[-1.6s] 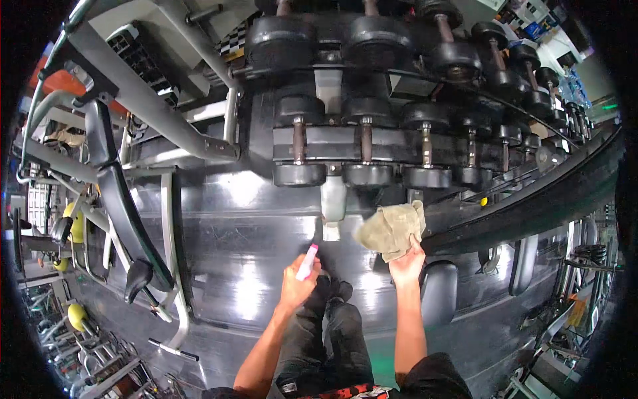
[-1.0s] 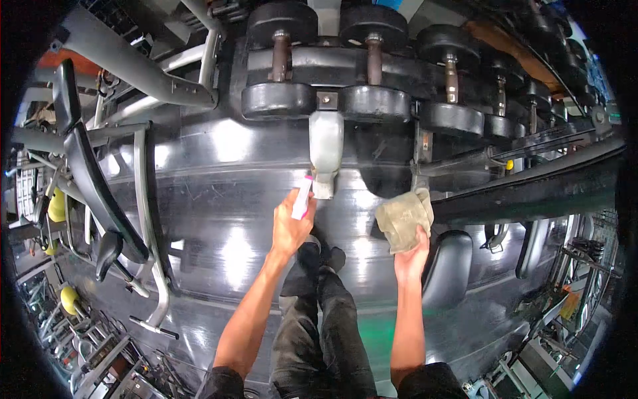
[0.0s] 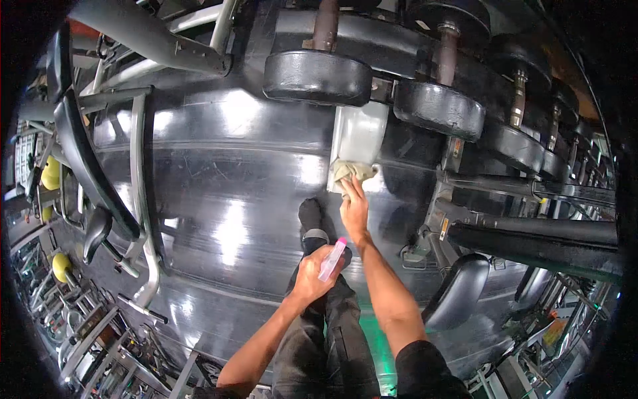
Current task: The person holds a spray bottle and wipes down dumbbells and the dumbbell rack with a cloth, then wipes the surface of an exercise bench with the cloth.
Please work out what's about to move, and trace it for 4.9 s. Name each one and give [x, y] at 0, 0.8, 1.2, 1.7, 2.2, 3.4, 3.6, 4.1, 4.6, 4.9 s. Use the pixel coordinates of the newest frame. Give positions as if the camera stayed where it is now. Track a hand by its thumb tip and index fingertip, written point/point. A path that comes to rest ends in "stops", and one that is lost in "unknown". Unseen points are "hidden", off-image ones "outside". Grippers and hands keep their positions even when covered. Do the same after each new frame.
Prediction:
pink and white spray bottle: [332, 261] [322, 264] [325, 262] [316, 264] [320, 272] outside hidden hidden hidden hidden
beige cleaning cloth: [353, 171] [356, 196] [387, 132] [355, 162] [350, 149] [503, 392] [538, 379] hidden hidden hidden
left hand: [340, 259]/[338, 253] [333, 261]/[331, 256] [336, 261]/[335, 256] [329, 262]/[327, 257] [330, 269]/[328, 263] unknown
right hand: [348, 195]/[346, 177] [362, 193]/[369, 181] [381, 148]/[390, 130] [362, 179]/[357, 159] [322, 170]/[320, 162] [514, 396]/[521, 374] [545, 382]/[551, 365] unknown

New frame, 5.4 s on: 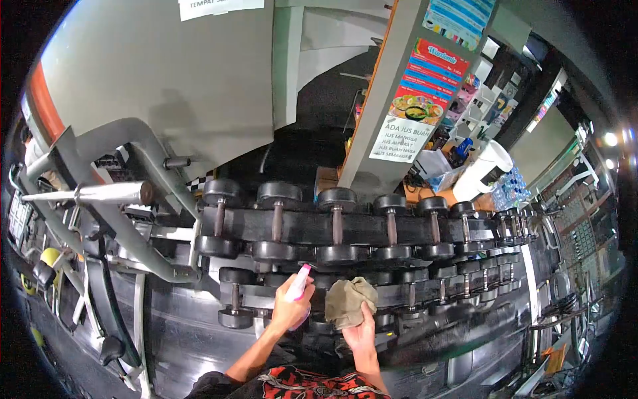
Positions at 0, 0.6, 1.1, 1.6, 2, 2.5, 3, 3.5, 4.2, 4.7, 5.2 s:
pink and white spray bottle: [297, 287] [316, 213] [319, 214] [314, 230] [309, 246] [299, 239] [297, 239] [299, 236] [301, 234] [301, 240] [290, 245]
beige cleaning cloth: [350, 301] [369, 248] [377, 216] [344, 189] [357, 195] [326, 192] [332, 192] [347, 190] [328, 191] [343, 181] [327, 187]
left hand: [313, 288]/[311, 283] [330, 207]/[328, 208] [330, 208]/[328, 207] [326, 229]/[324, 229] [322, 246]/[320, 246] [312, 238]/[310, 236] [312, 239]/[310, 237] [313, 238]/[312, 236] [314, 236]/[312, 235] [313, 241]/[312, 241] [304, 247]/[302, 245]
right hand: [365, 303]/[355, 290] [382, 250]/[375, 241] [390, 217]/[385, 210] [345, 208]/[337, 190] [357, 201]/[359, 194] [310, 210]/[312, 207] [334, 211]/[324, 201] [352, 190]/[353, 189] [335, 190]/[330, 189] [335, 178]/[332, 178] [330, 202]/[319, 196]

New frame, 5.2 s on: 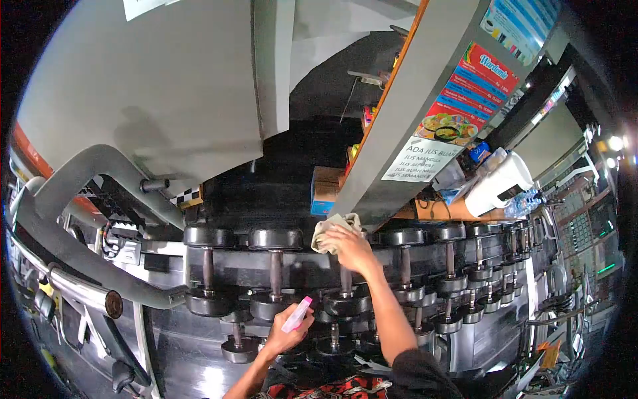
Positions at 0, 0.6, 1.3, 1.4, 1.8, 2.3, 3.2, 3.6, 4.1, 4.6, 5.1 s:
pink and white spray bottle: [296, 316] [298, 328] [289, 329] [288, 331] [288, 333] [320, 319] [323, 313] [313, 319] [302, 322] stops
beige cleaning cloth: [334, 230] [361, 258] [310, 263] [320, 250] [355, 258] [395, 295] [371, 258] [343, 288] [346, 279] [366, 275] [326, 279]
left hand: [313, 318]/[310, 315] [315, 329]/[313, 324] [307, 331]/[305, 325] [306, 332]/[303, 327] [306, 333]/[304, 328] [329, 324]/[327, 319] [333, 313]/[329, 310] [323, 321]/[319, 317] [315, 324]/[312, 319] [313, 326]/[310, 321] [311, 328]/[309, 322]
right hand: [338, 249]/[325, 242] [367, 250]/[363, 249] [327, 258]/[316, 252] [334, 244]/[324, 238] [375, 252]/[366, 246] [410, 298]/[403, 285] [365, 280]/[370, 265] [356, 291]/[347, 283] [335, 299]/[329, 294] [374, 285]/[370, 277] [320, 299]/[315, 294]

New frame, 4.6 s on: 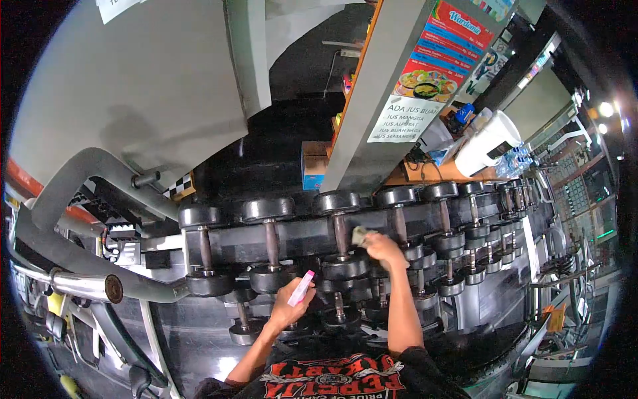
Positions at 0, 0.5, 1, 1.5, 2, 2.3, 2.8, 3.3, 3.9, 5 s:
pink and white spray bottle: [300, 290] [298, 291] [296, 309] [312, 315] [327, 314] [327, 309] [314, 316] [303, 333] [306, 337] [313, 340]
beige cleaning cloth: [361, 236] [322, 245] [333, 258] [380, 280] [397, 302] [390, 297] [357, 264] [371, 256] [324, 253] [377, 268]
left hand: [314, 292]/[310, 287] [312, 293]/[308, 288] [309, 312]/[306, 306] [324, 318]/[321, 314] [343, 307]/[338, 303] [342, 302]/[338, 298] [327, 316]/[324, 311] [318, 331]/[316, 327] [321, 335]/[318, 330] [327, 339]/[324, 335]
right hand: [370, 246]/[366, 239] [318, 266]/[313, 261] [348, 266]/[339, 255] [395, 282]/[402, 274] [406, 307]/[410, 299] [397, 301]/[400, 289] [361, 282]/[358, 269] [365, 274]/[368, 257] [307, 278]/[311, 273] [370, 281]/[374, 267]

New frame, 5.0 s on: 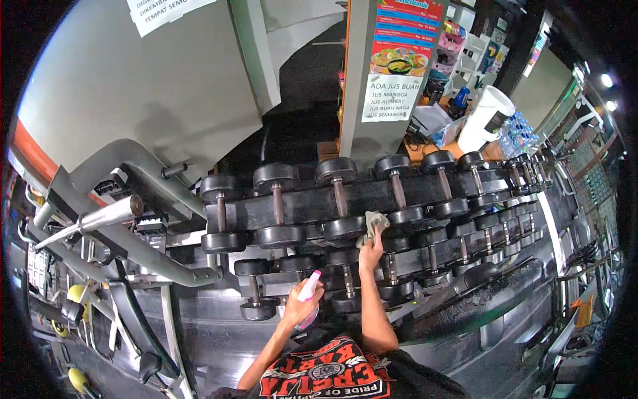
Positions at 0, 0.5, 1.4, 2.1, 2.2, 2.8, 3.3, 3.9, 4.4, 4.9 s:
pink and white spray bottle: [308, 291] [309, 290] [300, 278] [295, 278] [296, 279] [302, 283] [295, 287] [299, 290] [293, 290] [304, 297]
beige cleaning cloth: [374, 226] [339, 223] [313, 251] [388, 230] [401, 226] [338, 252] [319, 247] [368, 217] [331, 224] [377, 243]
left hand: [322, 291]/[319, 287] [323, 289]/[321, 285] [315, 277]/[313, 272] [310, 277]/[307, 274] [311, 279]/[309, 275] [316, 284]/[314, 281] [309, 287]/[306, 283] [312, 292]/[310, 288] [308, 291]/[306, 287] [314, 299]/[312, 295]
right hand: [368, 240]/[371, 226] [321, 248]/[313, 242] [329, 246]/[323, 240] [396, 231]/[395, 222] [401, 227]/[402, 218] [345, 247]/[340, 242] [332, 242]/[326, 238] [365, 236]/[363, 220] [335, 243]/[324, 236] [387, 251]/[390, 242]

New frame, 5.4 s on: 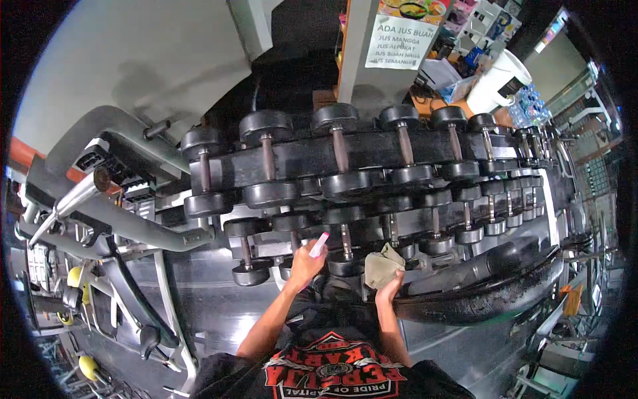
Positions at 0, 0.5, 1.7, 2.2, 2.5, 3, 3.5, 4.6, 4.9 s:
pink and white spray bottle: [318, 247] [326, 236] [306, 256] [302, 264] [304, 267] [296, 264] stops
beige cleaning cloth: [383, 266] [380, 263] [361, 226] [334, 219] [314, 217] [358, 216] [363, 232] hidden hidden
left hand: [325, 248]/[321, 247] [331, 235]/[328, 235] [313, 256]/[311, 254] [310, 266]/[309, 261] [312, 269]/[311, 266] [306, 266]/[305, 262] stops
right hand: [399, 268]/[394, 262] [399, 265]/[392, 255] [363, 218]/[369, 210] [318, 226]/[318, 217] [314, 228]/[314, 221] [331, 220]/[330, 208] [361, 203]/[363, 202] [352, 204]/[351, 200] [330, 200]/[326, 196]

